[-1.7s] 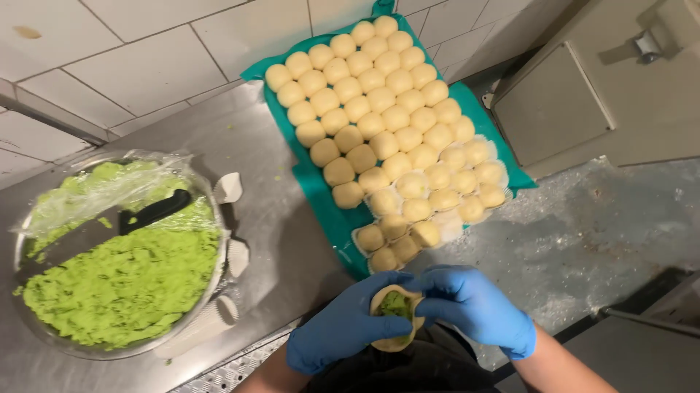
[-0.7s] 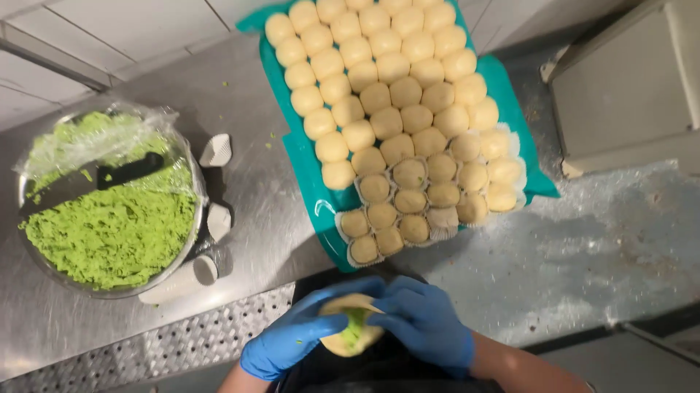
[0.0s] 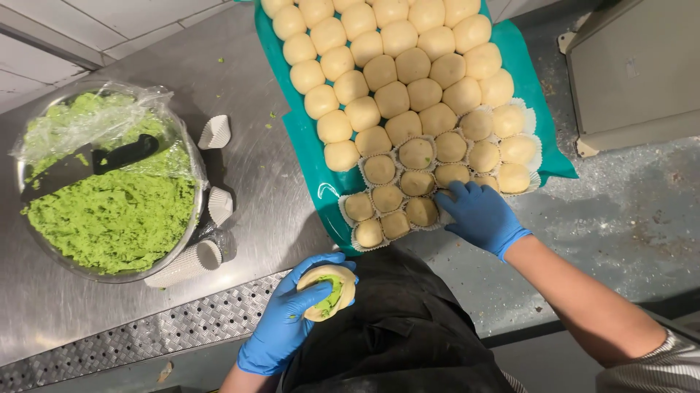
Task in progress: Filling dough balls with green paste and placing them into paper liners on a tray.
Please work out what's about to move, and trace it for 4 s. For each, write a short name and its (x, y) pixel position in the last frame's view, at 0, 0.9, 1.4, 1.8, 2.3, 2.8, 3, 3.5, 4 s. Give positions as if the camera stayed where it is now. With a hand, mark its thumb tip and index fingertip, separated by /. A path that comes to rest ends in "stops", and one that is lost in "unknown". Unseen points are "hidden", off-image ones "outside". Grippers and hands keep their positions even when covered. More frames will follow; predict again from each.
dough ball with green paste filling: (326, 291) (326, 284) (327, 286) (358, 283) (402, 298) (397, 269) (404, 296) (404, 262) (418, 299)
left hand: (323, 286)/(337, 258) (322, 277)/(338, 251) (322, 279)/(339, 254) (359, 285)/(377, 256) (406, 294)/(422, 268) (391, 269)/(417, 236) (404, 289)/(427, 268) (400, 262)/(422, 234) (414, 286)/(434, 264)
right hand: (448, 229)/(438, 194) (459, 207)/(464, 187) (444, 214)/(439, 196) (425, 265)/(415, 242) (425, 302)/(417, 276) (425, 262)/(429, 256) (425, 299)/(425, 276) (427, 262)/(435, 253) (432, 301)/(433, 274)

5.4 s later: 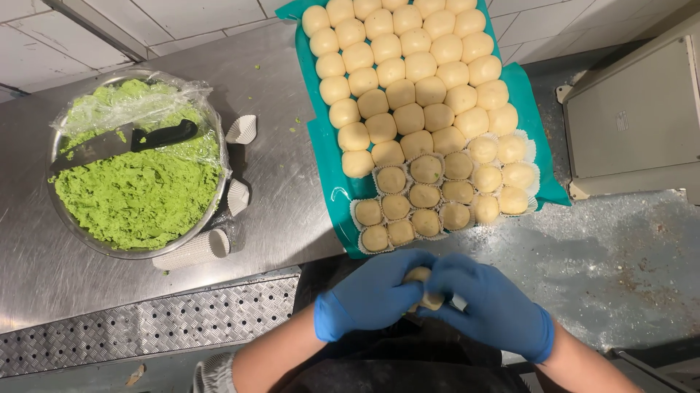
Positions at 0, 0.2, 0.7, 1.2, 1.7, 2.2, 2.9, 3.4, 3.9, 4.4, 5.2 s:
dough ball with green paste filling: (423, 289) (427, 279) (416, 291) (419, 287) (416, 282) (425, 287) (422, 276) (396, 258) (395, 269) (413, 273) (383, 277)
left hand: (420, 286)/(439, 267) (415, 270)/(436, 249) (399, 231)/(451, 238) (379, 222)/(460, 222) (388, 229)/(455, 226) (410, 234)/(457, 243) (450, 296)/(454, 268) (396, 239)/(404, 229) (383, 242)/(396, 239) (378, 238)/(420, 218) (341, 226)/(442, 200)
right hand: (432, 308)/(429, 287) (439, 297)/(444, 276) (432, 318)/(442, 300) (429, 293)/(446, 287) (418, 299)/(432, 278) (425, 313)/(438, 279) (584, 301)/(496, 264) (553, 263)/(499, 255) (500, 267)/(477, 268) (422, 317)/(433, 272) (377, 304)/(377, 275)

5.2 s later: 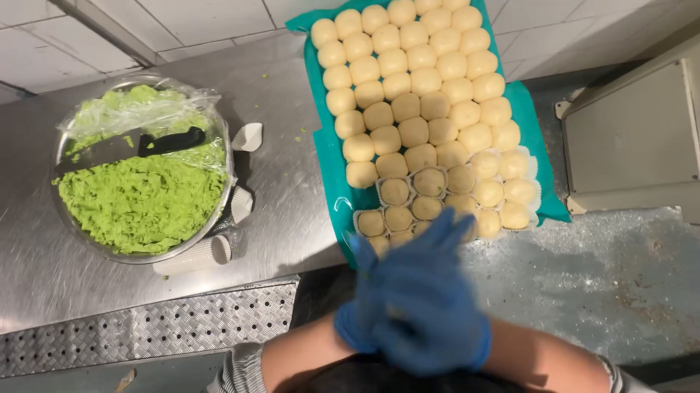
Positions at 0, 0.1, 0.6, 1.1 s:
dough ball with green paste filling: (389, 291) (385, 292) (399, 274) (407, 263)
left hand: (351, 239)/(449, 216) (322, 235)/(424, 194) (322, 226)/(415, 197) (321, 152)/(316, 134)
right hand: (382, 317)/(383, 289) (383, 316)/(383, 289) (359, 318)/(360, 287) (408, 251)/(402, 248)

